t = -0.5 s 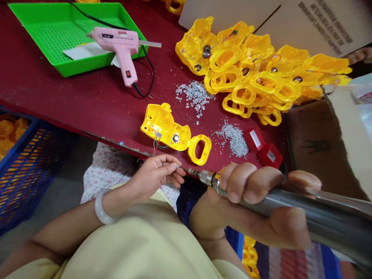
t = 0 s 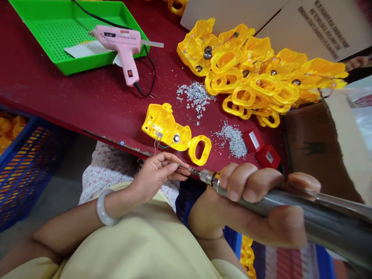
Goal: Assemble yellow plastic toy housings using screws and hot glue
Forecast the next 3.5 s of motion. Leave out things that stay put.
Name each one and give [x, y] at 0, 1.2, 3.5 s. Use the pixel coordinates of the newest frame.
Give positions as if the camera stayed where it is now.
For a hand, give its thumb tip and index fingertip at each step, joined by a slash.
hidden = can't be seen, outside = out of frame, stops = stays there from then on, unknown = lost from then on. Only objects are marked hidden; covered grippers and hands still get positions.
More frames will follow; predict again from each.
grey electric screwdriver: [291, 209] [274, 158] [304, 208]
left hand: [182, 164]/[179, 164] [172, 143]/[183, 126] [160, 142]/[151, 136]
right hand: [284, 204]/[295, 183] [226, 141]/[237, 132] unknown

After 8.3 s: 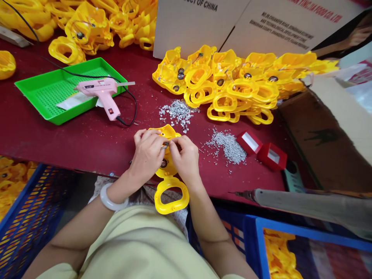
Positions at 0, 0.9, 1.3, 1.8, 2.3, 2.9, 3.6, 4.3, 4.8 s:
grey electric screwdriver: [314, 208] [314, 208] [366, 199] [321, 164] hidden hidden hidden hidden hidden
left hand: [162, 145]/[167, 143] [166, 144]/[166, 143] [164, 146]/[166, 145] [165, 146]/[167, 143] [182, 183]/[188, 180] [177, 181]/[179, 182] [176, 183]/[179, 186] [170, 149]/[166, 142] [168, 142]/[167, 146]

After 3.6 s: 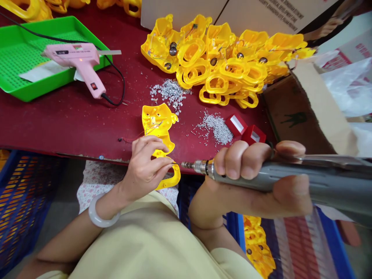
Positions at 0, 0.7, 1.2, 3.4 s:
grey electric screwdriver: [285, 177] [303, 141] hidden hidden
left hand: [170, 161]/[172, 163] [162, 128]/[158, 122] [160, 122]/[159, 126] [160, 123]/[160, 129]
right hand: [289, 176]/[291, 152] [276, 141]/[288, 116] [275, 87]/[277, 84] unknown

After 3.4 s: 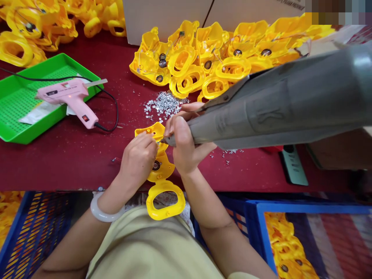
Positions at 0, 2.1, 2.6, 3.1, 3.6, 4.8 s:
yellow plastic toy housing with ring handle: [158, 165] [157, 174] [163, 172] [155, 168] [147, 173] [147, 176]
left hand: [156, 146]/[158, 151] [109, 151]/[122, 141] [136, 161]/[132, 158] [140, 185]/[130, 186] [150, 175]/[152, 172] [143, 172]/[158, 165]

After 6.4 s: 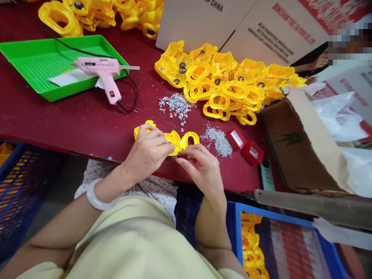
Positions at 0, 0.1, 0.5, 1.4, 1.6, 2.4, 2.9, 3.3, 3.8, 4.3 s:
left hand: [174, 148]/[174, 151] [173, 147]/[174, 151] [174, 147]/[174, 150] [164, 154]/[164, 153] [162, 152]/[161, 155] [162, 155]/[158, 158] stops
right hand: [177, 160]/[179, 156] [178, 155]/[178, 155] [175, 157]/[173, 154] [165, 150]/[168, 152] [165, 149]/[167, 154] [184, 142]/[184, 146] [182, 143]/[184, 147] [183, 143]/[184, 146] [182, 142]/[184, 143] [185, 148]/[183, 148]

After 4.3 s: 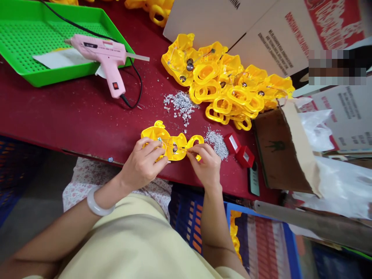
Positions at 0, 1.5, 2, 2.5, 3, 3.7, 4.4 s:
yellow plastic toy housing with ring handle: [173, 145] [175, 145] [176, 145] [177, 145] [177, 146] [186, 141] [149, 152]
left hand: [165, 159]/[164, 161] [167, 160]/[167, 161] [167, 160]/[167, 161] [167, 160]/[169, 161] [164, 134]/[165, 122] [163, 171]/[155, 161] [164, 149]/[163, 149]
right hand: [190, 152]/[188, 151] [181, 155]/[171, 155] [184, 154]/[174, 153] [187, 157]/[176, 156] [191, 160]/[182, 156] [182, 163]/[180, 158] [172, 140]/[173, 130]

